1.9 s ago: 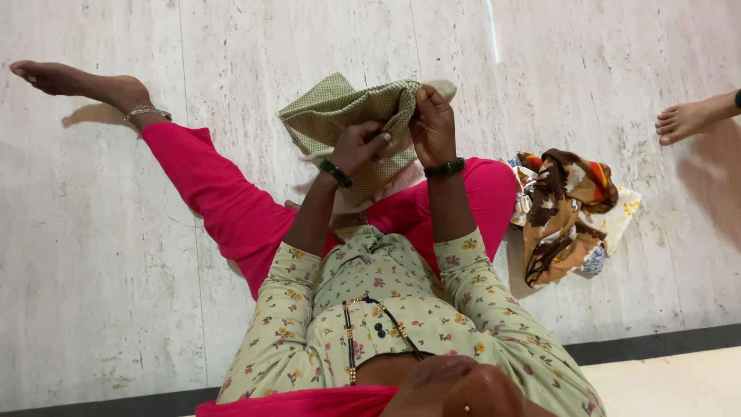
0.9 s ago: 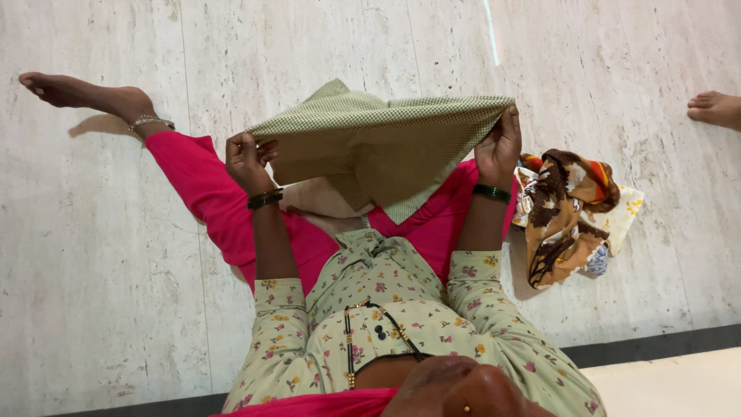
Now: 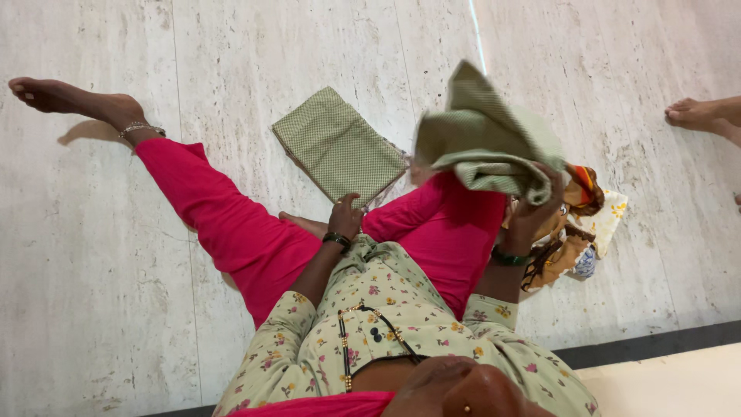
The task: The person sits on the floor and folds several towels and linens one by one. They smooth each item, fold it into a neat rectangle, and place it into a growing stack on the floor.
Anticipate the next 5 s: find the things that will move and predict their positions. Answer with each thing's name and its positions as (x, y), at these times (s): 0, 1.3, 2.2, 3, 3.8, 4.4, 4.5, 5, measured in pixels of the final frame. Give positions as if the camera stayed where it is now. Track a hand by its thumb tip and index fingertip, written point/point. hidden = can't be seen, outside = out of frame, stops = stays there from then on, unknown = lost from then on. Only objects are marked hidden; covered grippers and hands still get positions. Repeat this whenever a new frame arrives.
green checked cloth: (489, 139) (582, 229) stops
green checked cloth: (338, 146) (329, 158) (319, 157) (324, 159) (328, 157) (334, 165) (336, 164) (345, 155)
left hand: (360, 209)/(357, 193) (349, 207)/(328, 186) (313, 192)/(294, 182) (351, 220)/(348, 218) (308, 175)/(306, 171) (327, 194)/(332, 192) (328, 193)/(337, 190) (258, 170)/(274, 154)
right hand: (532, 182)/(537, 170) (354, 224)/(355, 207) (367, 193)/(371, 179) (368, 189)/(375, 177) (327, 202)/(326, 194) (350, 202)/(356, 184) (352, 202)/(358, 180) (436, 155)/(437, 143)

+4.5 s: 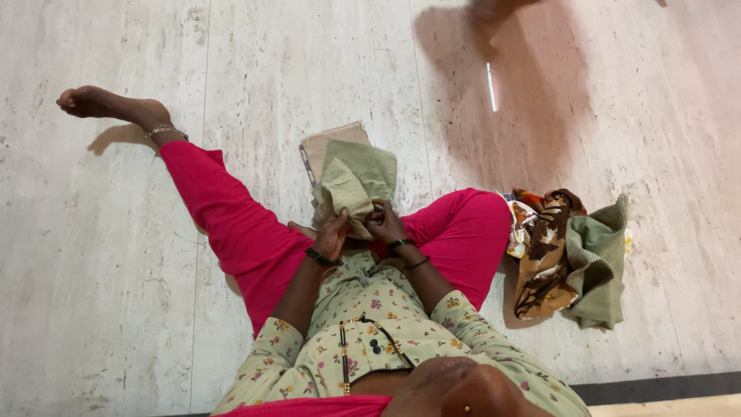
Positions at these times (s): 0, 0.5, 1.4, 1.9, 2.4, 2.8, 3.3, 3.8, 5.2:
green checked cloth: (357, 182) (370, 173) (390, 200) (478, 180) (716, 289) (565, 264) stops
beige checked cloth: (328, 140) (328, 140) (328, 140) (328, 140) (328, 140) (328, 140) (328, 140) (363, 177) (371, 169)
left hand: (344, 210)/(353, 208) (283, 182)/(299, 168) (334, 210)/(341, 202) (371, 226)/(374, 213) (352, 228)/(344, 211) (344, 220)/(327, 202) (338, 218)/(322, 204) (352, 212)/(343, 201) (320, 157)/(343, 151)
right hand: (366, 222)/(373, 200) (452, 181)/(454, 170) (410, 220)/(425, 187) (525, 198)/(520, 190) (695, 266)/(721, 274) (480, 202)/(490, 194) (374, 230)/(374, 224) (377, 219)/(383, 207) (409, 182)/(388, 182)

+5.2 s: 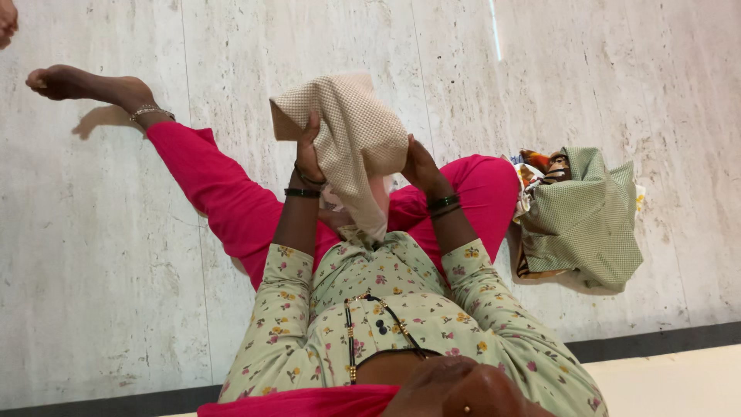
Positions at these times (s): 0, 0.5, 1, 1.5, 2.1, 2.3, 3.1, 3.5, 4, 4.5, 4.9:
beige checked cloth: (350, 139) (372, 157) (365, 139) (367, 145) (363, 147) (364, 146) (362, 147) (375, 166) (388, 151) (378, 146) (373, 174)
left hand: (309, 110)/(335, 100) (350, 159)/(348, 145) (374, 160)/(371, 154) (374, 166)/(375, 163) (371, 164)/(368, 165) (372, 166)/(369, 163) (372, 168)/(369, 165) (338, 161)/(340, 160) (281, 143)/(284, 139) (296, 132)/(287, 123) (395, 178)/(392, 149)
right hand: (410, 131)/(387, 132) (398, 152)/(381, 145) (388, 167)/(381, 152) (388, 165)/(381, 164) (378, 172)/(375, 166) (378, 171)/(376, 164) (378, 173)/(375, 170) (425, 156)/(416, 155) (484, 132)/(479, 126) (446, 129)/(455, 109) (401, 167)/(398, 154)

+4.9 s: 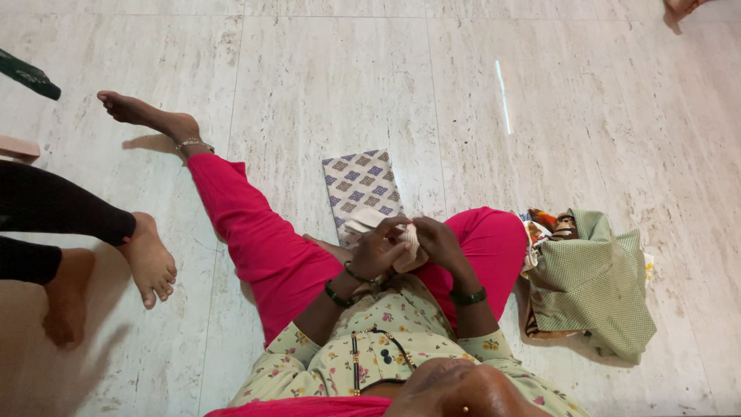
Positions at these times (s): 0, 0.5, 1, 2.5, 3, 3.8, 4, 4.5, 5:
beige checked cloth: (388, 240) (647, 225) (599, 294) stops
diamond-patterned cloth: (362, 192) (362, 192) (362, 192) (367, 210) (364, 206) (361, 196) stops
left hand: (408, 246)/(406, 219) (362, 247)/(357, 226) (358, 232)/(338, 215) (349, 246)/(347, 237) (342, 228)/(345, 224) (380, 259)/(380, 251) (375, 249)/(375, 242) stops
right hand: (413, 235)/(411, 223) (660, 241)/(668, 247) (562, 256)/(581, 263) (403, 236)/(412, 231) (395, 239)/(394, 236) (390, 249)/(404, 231) (383, 252)/(390, 233) (378, 251)/(374, 244) (378, 248)/(376, 251)

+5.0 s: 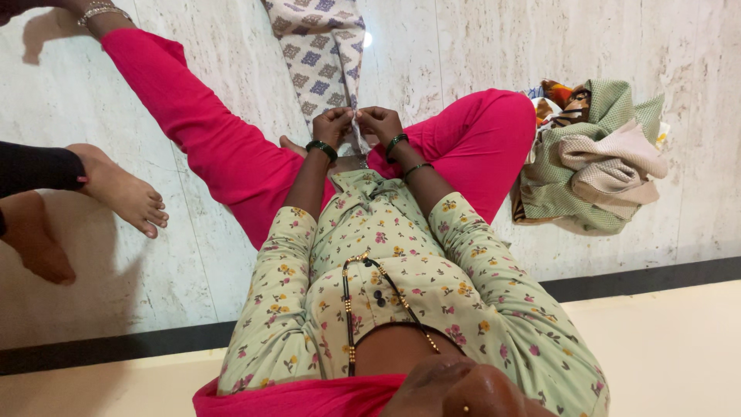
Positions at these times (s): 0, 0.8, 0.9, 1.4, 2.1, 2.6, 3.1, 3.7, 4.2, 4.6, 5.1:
diamond-patterned cloth: (324, 60) (324, 70) (324, 71) (322, 68) (353, 66) (402, 124) outside outside outside outside outside
left hand: (351, 111)/(351, 109) (366, 130)/(352, 116) (362, 128)/(355, 123) (349, 117)/(350, 116) (279, 89)/(288, 84) (277, 44)/(295, 41) outside (281, 30)/(283, 32) (282, 53)/(279, 55) (278, 68)/(275, 68) (331, 57)/(317, 17)
right hand: (359, 112)/(357, 114) (362, 111)/(360, 110) (363, 110)/(360, 110) (358, 126)/(363, 123) (458, 76)/(452, 81) (493, 78)/(491, 84) outside (441, 17)/(449, 8) (452, 43)/(458, 43) (479, 32)/(472, 32) (325, 75)/(321, 42)

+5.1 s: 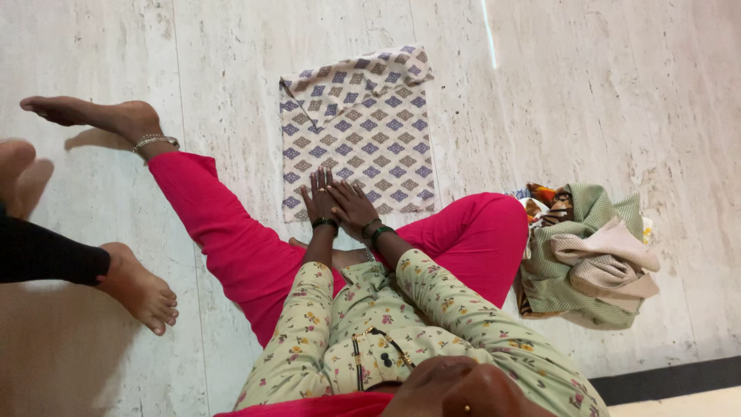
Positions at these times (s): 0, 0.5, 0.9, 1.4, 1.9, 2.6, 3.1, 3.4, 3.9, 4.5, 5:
diamond-patterned cloth: (357, 139) (353, 134) (364, 148) (360, 144) (354, 150) (345, 143) (359, 145) (357, 142) (359, 143) (396, 159) (378, 115)
left hand: (338, 195)/(328, 168) (331, 183)/(315, 162) (316, 184)/(293, 163) (367, 198)/(346, 176) (317, 193)/(307, 165) (351, 193)/(332, 171) (337, 191)/(322, 170) (325, 187)/(308, 167) (307, 205)/(281, 208) (233, 180)/(235, 162) (260, 58)/(258, 57)
right hand: (332, 208)/(330, 185) (395, 156)/(418, 135) (386, 186)/(405, 193) (368, 178)/(372, 161) (399, 158)/(411, 138) (355, 191)/(353, 167) (472, 123)/(496, 101) (467, 151)/(490, 146) (456, 146)/(460, 153) (574, 130)/(560, 120) (521, 30)/(505, 42)

